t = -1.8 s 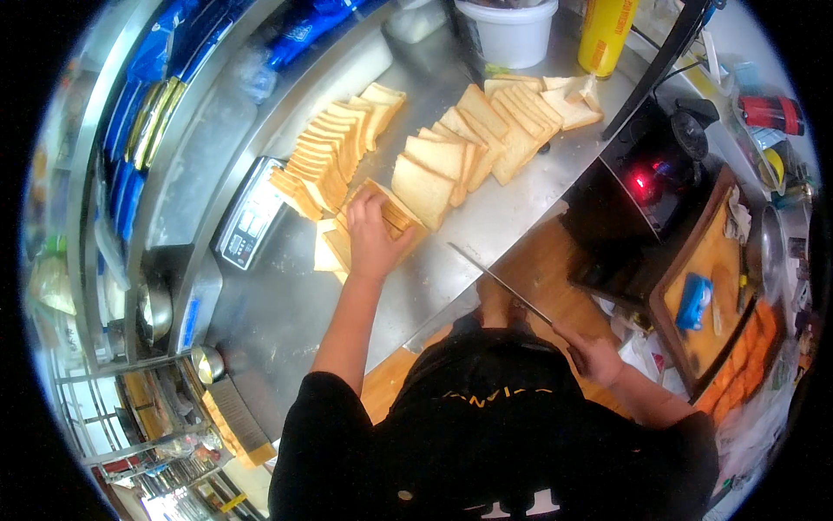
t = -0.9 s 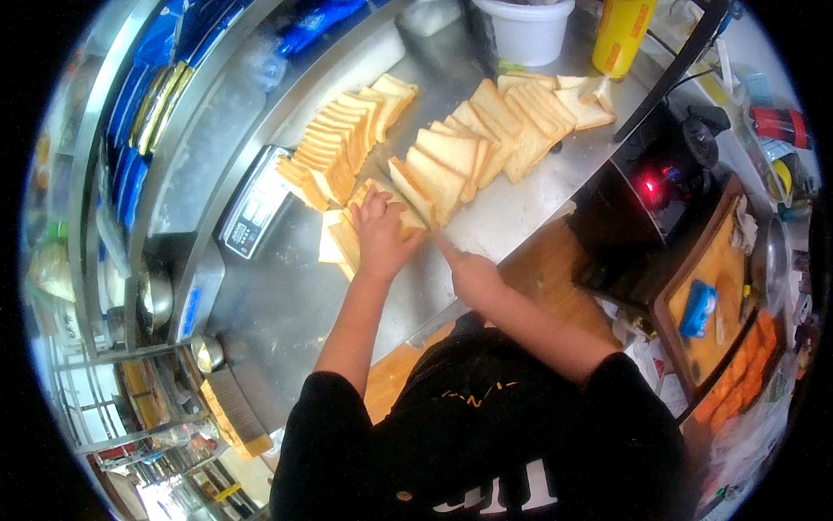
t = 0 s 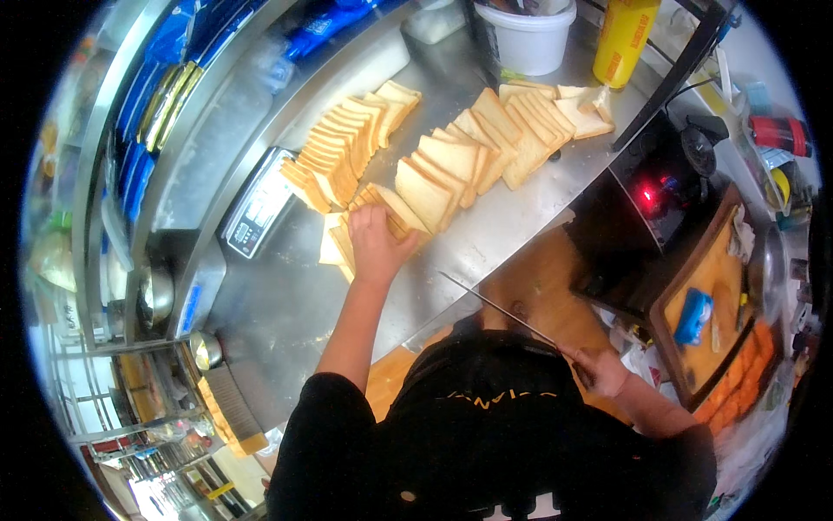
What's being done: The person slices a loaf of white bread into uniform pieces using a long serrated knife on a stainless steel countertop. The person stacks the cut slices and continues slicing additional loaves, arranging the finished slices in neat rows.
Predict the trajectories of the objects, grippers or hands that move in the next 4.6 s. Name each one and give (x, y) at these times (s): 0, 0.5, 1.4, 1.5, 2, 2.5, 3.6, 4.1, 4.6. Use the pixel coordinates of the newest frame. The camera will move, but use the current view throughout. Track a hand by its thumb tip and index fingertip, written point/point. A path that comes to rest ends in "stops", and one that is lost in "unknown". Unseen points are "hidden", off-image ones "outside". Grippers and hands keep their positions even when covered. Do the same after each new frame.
long serrated bread knife: (513, 318) (471, 261) (440, 246) (430, 239) (434, 245) (448, 261) (475, 273) (447, 270) (452, 260)
left hand: (410, 231)/(392, 206) (400, 232)/(392, 209) (401, 244)/(382, 217) (406, 247)/(383, 216) (425, 245)/(424, 233) (425, 238)/(424, 233) (384, 208)/(385, 195) (362, 229)/(330, 227) (390, 243)/(353, 202)
right hand: (579, 369)/(562, 342) (541, 329)/(527, 293) (486, 304)/(466, 268) (472, 295)/(452, 258) (459, 281)/(439, 244) (492, 316)/(469, 278) (548, 331)/(534, 301) (510, 328)/(496, 298) (500, 324)/(489, 291)

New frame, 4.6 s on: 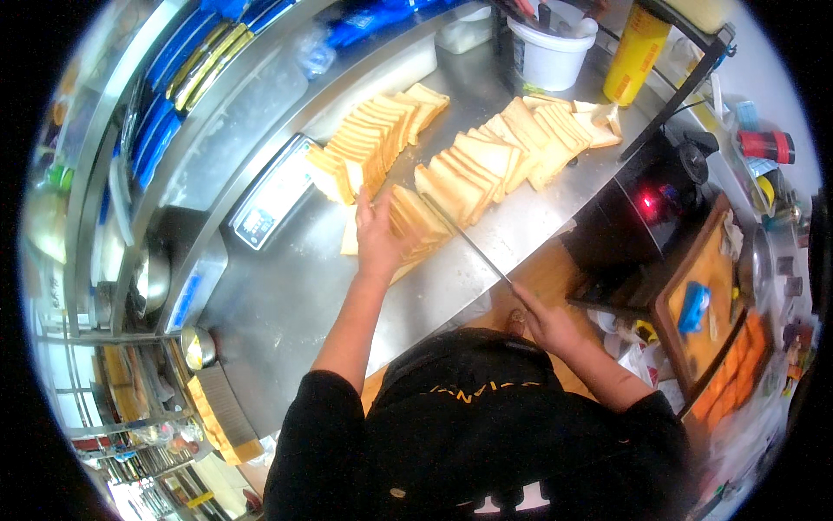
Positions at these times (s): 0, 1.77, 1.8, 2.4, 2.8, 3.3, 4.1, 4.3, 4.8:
long serrated bread knife: (480, 253) (466, 247) (460, 243) (476, 261) (525, 318) (477, 263) (462, 257) (485, 278) (498, 298)
white bread slice: hidden (419, 217) (420, 217) (420, 218) (418, 219) (427, 200) (426, 207) (426, 207) hidden
left hand: (421, 233)/(388, 189) (418, 226)/(395, 190) (421, 238)/(396, 195) (427, 247)/(415, 217) (424, 246)/(402, 209) (408, 196)/(402, 179) (425, 249)/(405, 214) (424, 249)/(405, 214) (421, 207)/(399, 173)
right hand: (525, 314)/(516, 282) (512, 307)/(497, 272) (506, 302)/(491, 267) (526, 325)/(509, 289) (573, 374)/(563, 347) (527, 321)/(516, 292) (507, 317)/(491, 281) (544, 350)/(529, 313) (554, 357)/(540, 329)

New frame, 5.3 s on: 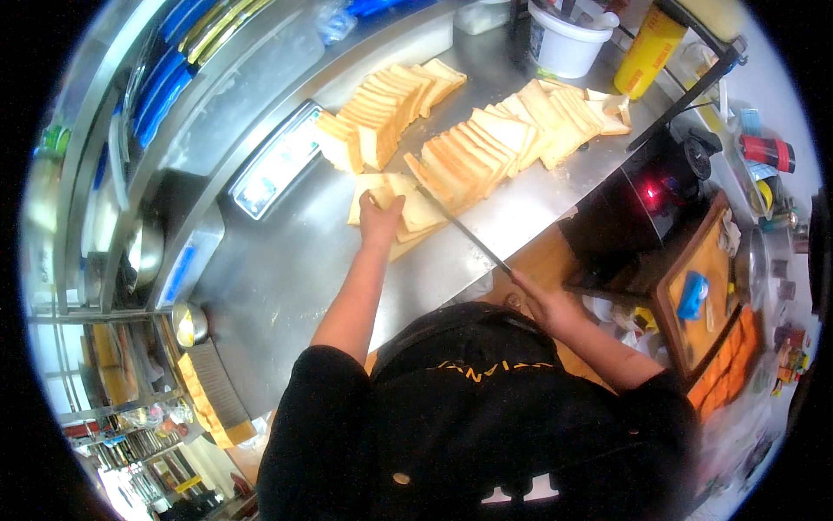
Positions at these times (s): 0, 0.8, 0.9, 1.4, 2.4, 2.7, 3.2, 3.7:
long serrated bread knife: (478, 242) (464, 233) (480, 250) (518, 285) (452, 226) (449, 224) (489, 266) (506, 300)
partly sliced white bread loaf: (401, 206) (413, 200) (413, 200) (412, 200) (412, 202) (415, 204) (422, 205) (423, 203)
left hand: (399, 197)/(372, 190) (424, 200)/(415, 195) (424, 201)/(414, 195) (416, 194)/(414, 192) (424, 205)/(418, 202) (427, 209)/(424, 207) (429, 210)/(420, 201) (423, 190)/(430, 189)
right hand: (528, 302)/(519, 270) (505, 295)/(488, 258) (526, 314)/(511, 276) (570, 353)/(563, 324) (495, 292)/(481, 255) (487, 285)/(470, 246) (536, 339)/(525, 301) (554, 356)/(542, 325)

